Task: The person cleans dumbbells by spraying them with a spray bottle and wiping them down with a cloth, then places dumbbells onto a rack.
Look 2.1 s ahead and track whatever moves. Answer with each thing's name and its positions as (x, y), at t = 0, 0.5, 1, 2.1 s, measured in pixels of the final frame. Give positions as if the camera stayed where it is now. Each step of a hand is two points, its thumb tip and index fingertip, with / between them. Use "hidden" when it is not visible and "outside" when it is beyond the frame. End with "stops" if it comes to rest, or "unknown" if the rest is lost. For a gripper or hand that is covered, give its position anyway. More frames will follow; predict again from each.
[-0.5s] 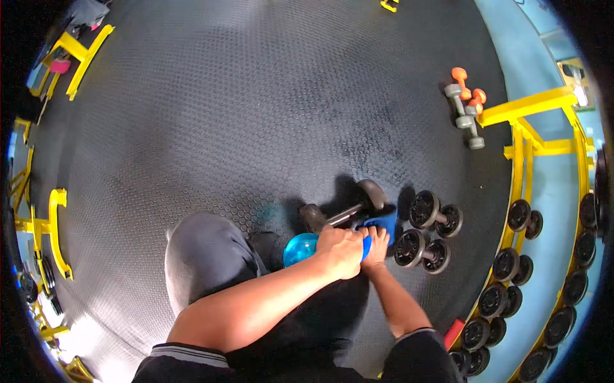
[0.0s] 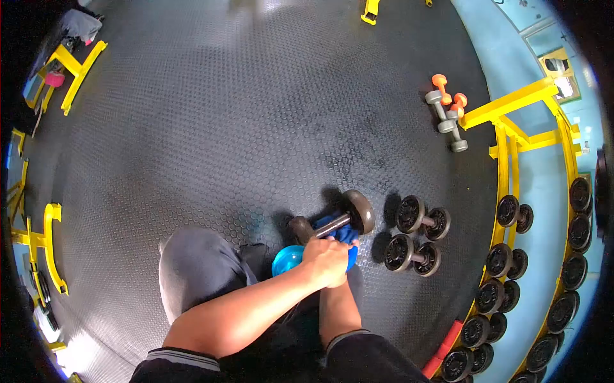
blue cloth: (341, 231) (383, 205) (342, 177) (358, 204)
dark metal dumbbell: (332, 226) (329, 222) (326, 214) (326, 206)
right hand: (356, 231)/(347, 220) (370, 220)/(386, 202) (341, 192)/(342, 176) (347, 199)/(373, 186)

